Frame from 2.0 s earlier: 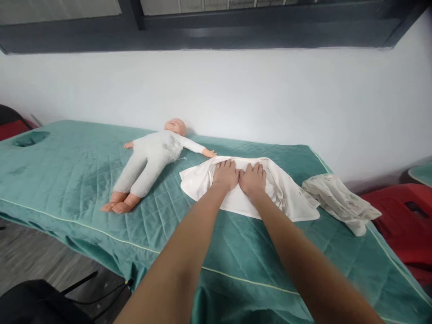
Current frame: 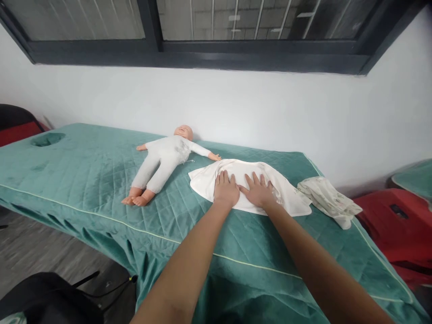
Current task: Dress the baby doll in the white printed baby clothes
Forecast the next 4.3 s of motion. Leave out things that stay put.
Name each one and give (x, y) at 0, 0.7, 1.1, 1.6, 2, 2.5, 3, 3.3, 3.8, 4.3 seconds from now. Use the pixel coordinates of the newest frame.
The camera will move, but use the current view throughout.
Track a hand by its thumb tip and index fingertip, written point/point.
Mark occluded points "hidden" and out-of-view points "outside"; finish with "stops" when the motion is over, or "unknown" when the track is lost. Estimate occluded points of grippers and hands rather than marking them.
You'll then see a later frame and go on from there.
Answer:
white printed baby shirt: (248, 186) (244, 186) (249, 188) (256, 186) (258, 187) (253, 189) stops
left hand: (237, 184)/(233, 174) (198, 190)/(192, 184) (197, 183)/(197, 177) (246, 197)/(252, 192) (223, 184)/(222, 176) (214, 176)/(205, 165) (199, 169)/(194, 157) (196, 170)/(195, 157) (216, 170)/(217, 168) (225, 179)/(223, 172)
right hand: (239, 185)/(247, 175) (239, 195)/(241, 183) (228, 169)/(224, 165) (232, 168)/(228, 164) (228, 167)/(227, 163) (242, 167)/(240, 167) (238, 167)/(234, 159) (240, 169)/(233, 159) (237, 166)/(233, 160) (238, 169)/(240, 167)

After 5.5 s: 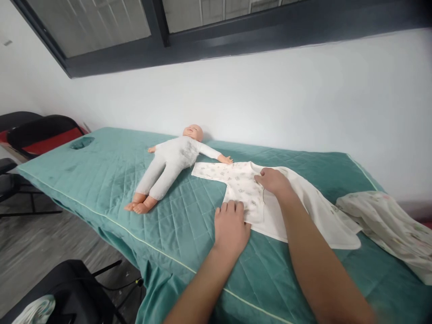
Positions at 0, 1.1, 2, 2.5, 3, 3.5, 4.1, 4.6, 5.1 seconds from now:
white printed baby shirt: (271, 200) (264, 201) (260, 198) (263, 202) (263, 202) (263, 201) (253, 199) stops
left hand: (245, 221)/(243, 212) (217, 208)/(216, 199) (229, 210)/(233, 209) (229, 211)/(235, 208) (233, 211)/(237, 208) stops
right hand: (257, 178)/(260, 180) (248, 178)/(241, 177) (234, 183)/(233, 172) (231, 235)/(219, 220) (328, 198)/(322, 194) (323, 196)/(330, 200) (295, 201)/(289, 195) (345, 184)/(348, 182) (352, 179)/(357, 172)

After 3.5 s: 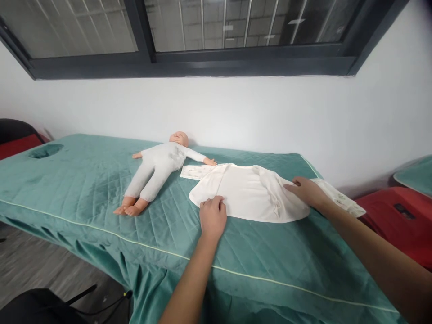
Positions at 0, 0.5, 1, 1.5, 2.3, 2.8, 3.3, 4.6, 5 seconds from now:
crumpled cream printed baby garment: (335, 198) (335, 198) (335, 198) (335, 198) (335, 198) (340, 216) (344, 235) stops
right hand: (285, 185)/(290, 188) (266, 189)/(262, 186) (299, 175)/(302, 174) (303, 171)/(305, 166) (305, 178)/(311, 177) unknown

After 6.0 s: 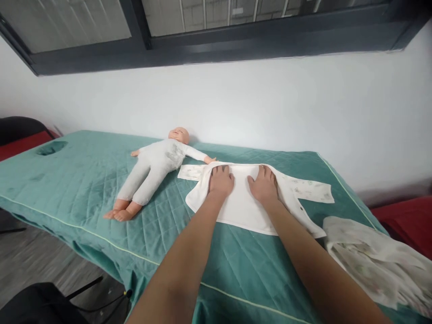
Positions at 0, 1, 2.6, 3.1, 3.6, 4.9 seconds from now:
baby doll with white cloth body: (159, 158) (159, 158) (159, 158) (186, 160) (228, 162) (254, 181)
left hand: (232, 174)/(228, 168) (230, 173)/(229, 172) (134, 172)/(135, 167) unknown
right hand: (251, 176)/(262, 166) (256, 178)/(259, 169) (187, 144)/(195, 141) unknown

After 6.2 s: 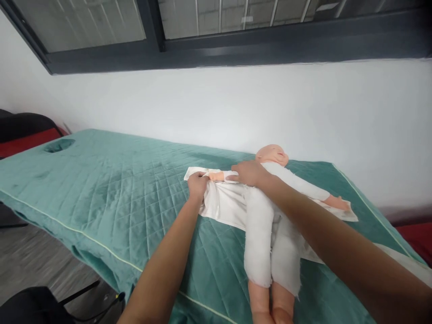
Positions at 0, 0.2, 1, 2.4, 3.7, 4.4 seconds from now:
baby doll with white cloth body: (272, 198) (272, 197) (269, 195) (252, 194) (249, 195) (245, 192)
white printed baby shirt: (260, 203) (260, 203) (256, 202) (254, 196) (253, 197) (275, 200)
left hand: (208, 178)/(209, 178) (209, 177)/(211, 178) (215, 173)/(213, 171) (268, 204)/(268, 195) (223, 224)/(225, 217) (229, 209)/(234, 200)
right hand: (227, 178)/(235, 176) (227, 179)/(235, 177) (303, 184)/(305, 182) (274, 182)/(274, 177) (274, 185)/(275, 179) (305, 197)/(308, 204)

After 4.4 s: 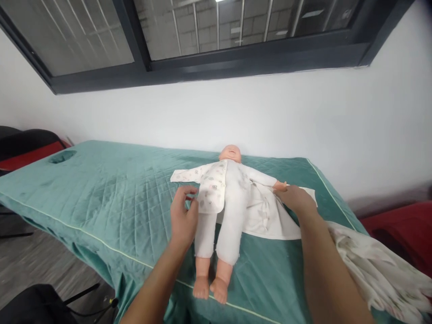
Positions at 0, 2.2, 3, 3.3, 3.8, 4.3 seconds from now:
white printed baby shirt: (233, 191) (235, 184) (231, 186) (231, 186) (229, 187) (219, 187)
left hand: (195, 200)/(199, 193) (247, 161)/(243, 165) unknown
right hand: (275, 190)/(279, 197) (240, 187)/(239, 172) (234, 194)/(232, 183) (234, 193)/(234, 184) (238, 192)/(235, 183) (230, 202)/(230, 185)

